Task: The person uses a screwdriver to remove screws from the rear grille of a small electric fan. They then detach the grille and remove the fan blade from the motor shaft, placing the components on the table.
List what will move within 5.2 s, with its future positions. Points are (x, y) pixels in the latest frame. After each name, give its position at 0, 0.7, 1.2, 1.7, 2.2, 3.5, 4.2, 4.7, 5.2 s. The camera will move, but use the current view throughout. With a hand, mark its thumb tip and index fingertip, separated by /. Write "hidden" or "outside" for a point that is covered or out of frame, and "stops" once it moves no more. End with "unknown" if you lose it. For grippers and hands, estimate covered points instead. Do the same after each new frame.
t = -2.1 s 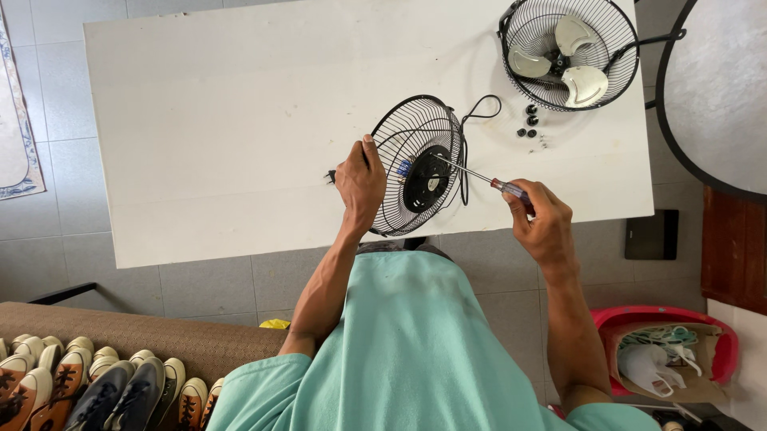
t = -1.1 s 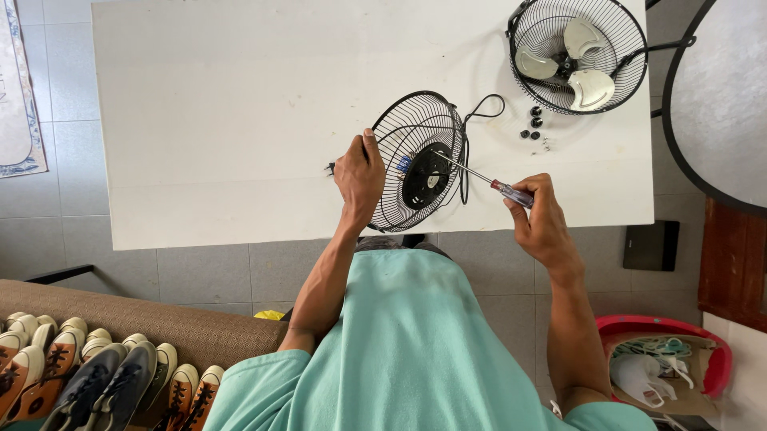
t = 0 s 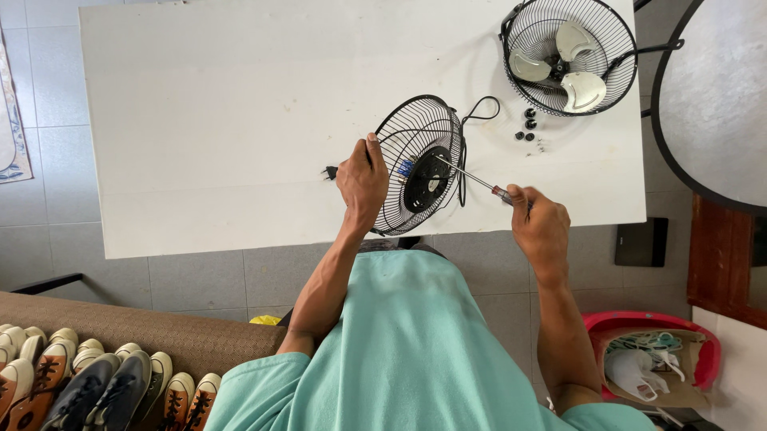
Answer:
right hand: (509, 189)/(515, 202) (508, 198)/(517, 187) (509, 194)/(511, 215) (504, 200)/(528, 177) (506, 192)/(513, 180) (502, 198)/(506, 184) (503, 182)/(529, 214) (499, 200)/(521, 182) (499, 194)/(508, 184)

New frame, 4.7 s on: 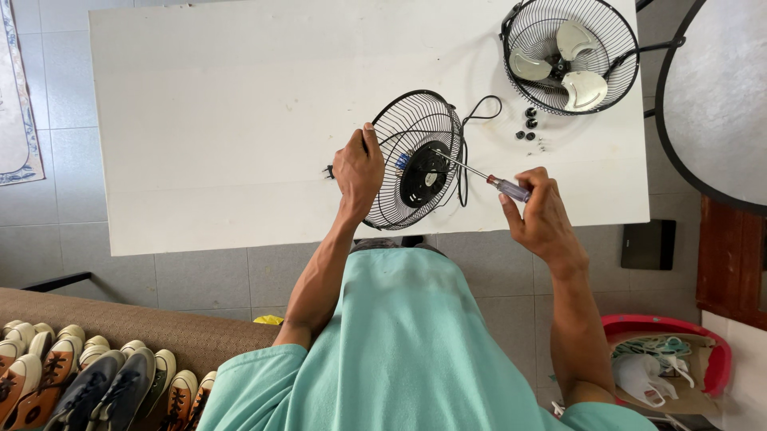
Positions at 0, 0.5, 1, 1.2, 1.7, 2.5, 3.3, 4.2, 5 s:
right hand: (497, 194)/(518, 176) (497, 189)/(506, 178) (501, 179)/(512, 198) (509, 170)/(522, 210) (513, 182)/(528, 169) (505, 199)/(506, 182) (518, 173)/(512, 202) (511, 200)/(508, 190) (508, 186)/(506, 197)

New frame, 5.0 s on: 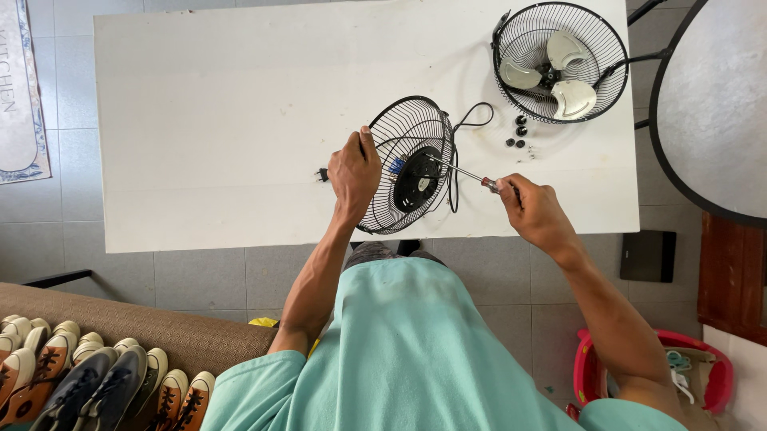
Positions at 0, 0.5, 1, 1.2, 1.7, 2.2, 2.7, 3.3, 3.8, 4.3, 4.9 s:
screwdriver with clear handle: (479, 180) (479, 185) (476, 183) (473, 180) (477, 178) (478, 181) (478, 179) (477, 179) (480, 180) (474, 181) (457, 178)
right hand: (498, 185)/(497, 197) (500, 183)/(485, 203) (488, 202)/(485, 182) (501, 194)/(480, 177) (488, 190)/(486, 183) (498, 176)/(491, 194) (495, 199)/(500, 186) (486, 190)/(486, 178) (500, 177)/(490, 192) (487, 198)/(493, 183) (474, 197)/(466, 181)

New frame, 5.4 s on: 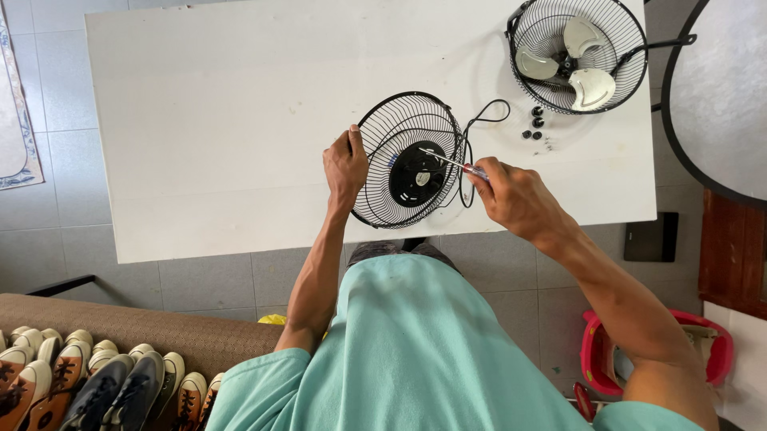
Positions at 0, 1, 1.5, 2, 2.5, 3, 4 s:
screwdriver with clear handle: (463, 166) (451, 153) (444, 146) (448, 148) (453, 145) (452, 157) (464, 165)
right hand: (471, 179)/(481, 175) (473, 171)/(467, 152) (460, 156)/(464, 146) (451, 152)/(475, 162) (462, 148)/(477, 141) (467, 171)/(463, 157) (469, 179)/(477, 156)

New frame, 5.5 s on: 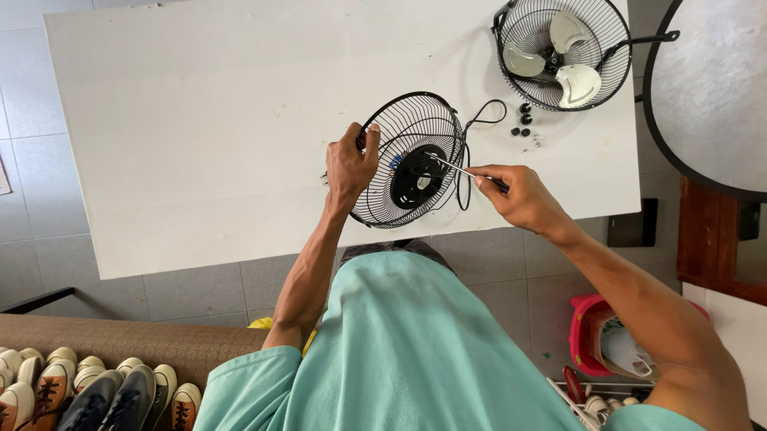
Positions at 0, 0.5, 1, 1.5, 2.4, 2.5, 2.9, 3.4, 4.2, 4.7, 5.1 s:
screwdriver with clear handle: (473, 175) (478, 175) (486, 175) (498, 177) (548, 164) (550, 163) (543, 158) (538, 155) (528, 172) stops
black power cord with plug: (465, 133) (465, 133) (465, 133) (465, 133) (465, 133) (465, 133) (465, 133) (465, 133) (464, 133) (474, 109) (483, 112)
left hand: (375, 126)/(366, 151) (374, 126)/(367, 152) (382, 125)/(367, 151) (374, 122)/(360, 153) (364, 122)/(358, 153) (363, 122)/(357, 153) (361, 122)/(354, 154) (358, 123)/(354, 155) (359, 125)/(355, 157) stops
right hand: (475, 181)/(466, 172) (478, 178)/(467, 175) (481, 179)/(469, 175) (483, 186)/(472, 177) (521, 179)/(525, 166) (522, 179)/(528, 166) (517, 177)/(523, 159) (507, 169)/(531, 152) (467, 116)/(465, 113) (467, 112)/(471, 84) (477, 115)/(478, 112)

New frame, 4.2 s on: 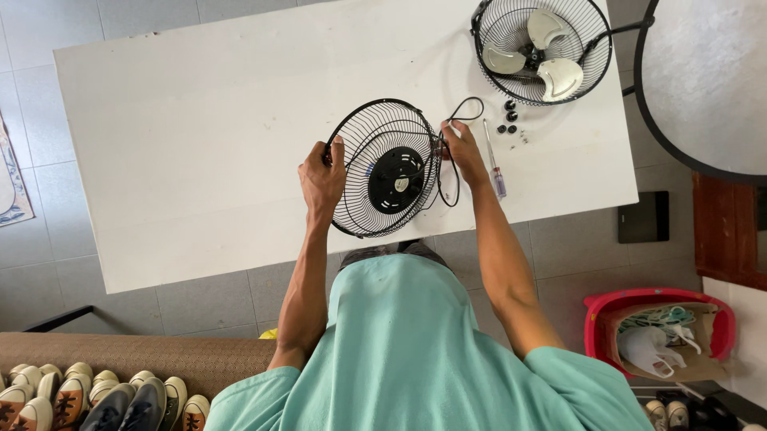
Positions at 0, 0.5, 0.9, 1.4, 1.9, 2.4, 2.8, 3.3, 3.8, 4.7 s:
black wire fan grille with motor: (382, 168) (384, 170) (379, 162) (373, 149) (362, 155) (378, 160) (383, 159) (405, 158) (413, 176) (394, 174)
black power cord with plug: (447, 138) (450, 115) (456, 118) (437, 120) (443, 130) (455, 147) (458, 153) (476, 152) (487, 156) (461, 144)
left hand: (336, 137)/(335, 168) (331, 141)/(335, 173) (328, 139)/(332, 173) (344, 152)/(339, 180) (398, 195)/(373, 206) (412, 228)/(389, 233) (405, 235)/(383, 235) (325, 187)/(313, 182) (378, 158)/(374, 140) (357, 95)/(356, 82)
right hand: (446, 121)/(447, 118) (443, 118)/(446, 91) (450, 122)/(450, 119) (448, 82)/(425, 130) (433, 109)/(427, 127) (449, 151)/(439, 149) (450, 163)/(442, 157) (473, 160)/(456, 146) (481, 168)/(465, 152) (453, 155)/(445, 149)

